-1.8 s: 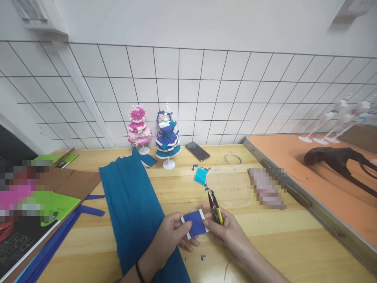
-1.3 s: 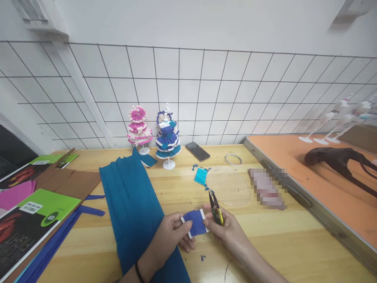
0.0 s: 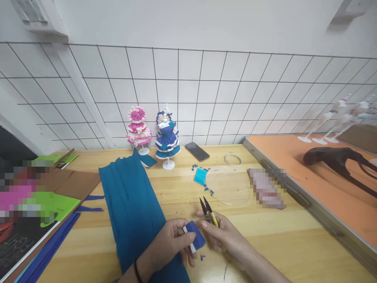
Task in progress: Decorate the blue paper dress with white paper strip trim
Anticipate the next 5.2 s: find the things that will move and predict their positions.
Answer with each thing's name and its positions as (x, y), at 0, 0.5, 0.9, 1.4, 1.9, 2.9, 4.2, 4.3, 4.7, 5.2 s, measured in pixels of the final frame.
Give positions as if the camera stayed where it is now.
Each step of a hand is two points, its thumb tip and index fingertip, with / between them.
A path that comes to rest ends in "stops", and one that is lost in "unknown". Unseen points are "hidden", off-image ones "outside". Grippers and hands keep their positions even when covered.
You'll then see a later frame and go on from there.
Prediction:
small blue paper piece with white trim: (194, 236) (197, 231) (197, 225) (187, 217) (188, 219) (198, 235) (197, 233) stops
black and yellow thread snips: (210, 214) (213, 213) (214, 214) (212, 208) (206, 209) (217, 210) stops
left hand: (199, 234)/(196, 241) (198, 230)/(193, 237) (199, 227)/(191, 231) (190, 216)/(189, 218) (191, 220)/(191, 218) (198, 230)/(191, 210) (199, 228)/(195, 229) (199, 228)/(196, 230) (199, 227)/(195, 233) (198, 224)/(194, 230)
right hand: (203, 220)/(198, 215) (202, 228)/(200, 212) (199, 223)/(200, 208) (207, 212)/(206, 205) (211, 212)/(205, 205) (200, 224)/(197, 211) (196, 229)/(196, 212) stops

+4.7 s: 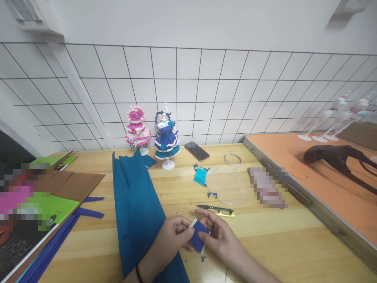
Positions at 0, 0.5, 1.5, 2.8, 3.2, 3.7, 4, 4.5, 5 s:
small blue paper piece with white trim: (199, 235) (199, 233) (201, 233) (199, 230) (199, 230) (197, 229) (197, 229) (198, 229) (196, 226)
right hand: (197, 233)/(195, 212) (197, 231)/(197, 211) (197, 230)/(197, 211) (197, 227)/(197, 210) stops

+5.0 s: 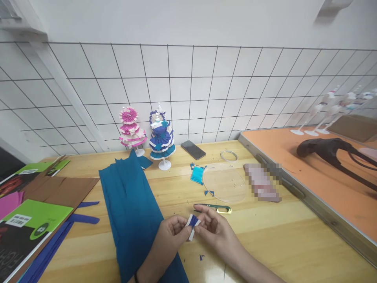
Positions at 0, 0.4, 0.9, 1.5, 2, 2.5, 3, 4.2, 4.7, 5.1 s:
small blue paper piece with white trim: (193, 226) (193, 227) (193, 227) (193, 228) (194, 232) (194, 234) (195, 226) (193, 225) stops
left hand: (196, 227)/(192, 233) (196, 228)/(192, 234) (196, 227)/(194, 234) (194, 225)/(196, 236) (194, 225)/(194, 233) (196, 230)/(192, 237) (195, 231)/(197, 230) (190, 231)/(196, 231) (188, 229)/(194, 231) (186, 230)/(193, 231)
right hand: (195, 224)/(195, 209) (194, 226)/(195, 209) (195, 228)/(195, 208) (195, 228)/(195, 207) (195, 230)/(194, 208) (195, 234)/(193, 209) (196, 224)/(196, 205) (196, 225)/(198, 205) (199, 222)/(200, 204) (202, 225)/(195, 227)

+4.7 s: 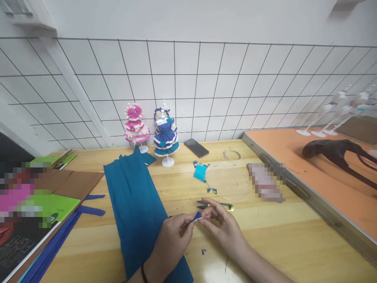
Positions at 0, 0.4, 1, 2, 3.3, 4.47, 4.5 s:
right hand: (202, 217)/(203, 200) (205, 220)/(198, 222) (205, 220)/(198, 214) (202, 225)/(195, 222) (205, 220)/(198, 222) (202, 225)/(195, 227) (202, 225)/(195, 226)

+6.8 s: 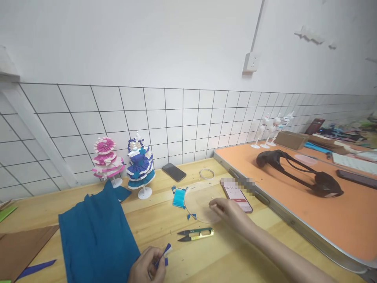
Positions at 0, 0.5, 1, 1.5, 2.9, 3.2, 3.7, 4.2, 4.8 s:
small blue paper piece with white trim: hidden hidden hidden (171, 254) (170, 252) (170, 251) (156, 244) (159, 245) (160, 243)
thin white tape roll: (207, 174) (204, 173) (191, 203) (173, 254) (173, 254) (173, 253) (167, 243) (164, 241) (187, 233)
right hand: (213, 206)/(210, 209) (203, 177)/(203, 174) (196, 208)/(198, 214) (186, 271)/(175, 272) (183, 271)/outside (190, 269)/(191, 282) (194, 279)/outside (171, 262)/(162, 265) (191, 254)/(183, 258)

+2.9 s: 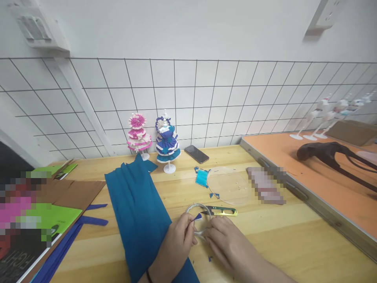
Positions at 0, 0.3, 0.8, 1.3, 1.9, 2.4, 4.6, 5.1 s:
small blue paper piece with white trim: (196, 218) (195, 217) (185, 208) (187, 210) (189, 209) (194, 214) hidden hidden
thin white tape roll: (199, 219) (198, 218) (195, 209) (195, 207) (216, 206) (213, 207) (206, 233) (203, 233)
left hand: (193, 224)/(196, 229) (193, 224)/(197, 228) (188, 211)/(187, 214) (193, 213)/(191, 213) (192, 212)/(191, 214) (196, 218)/(195, 221) unknown
right hand: (209, 235)/(209, 247) (216, 234)/(215, 245) (219, 243)/(221, 252) (200, 224)/(192, 225) (217, 223)/(209, 224) (214, 226)/(206, 226) (203, 229)/(207, 233) (199, 233)/(205, 234)

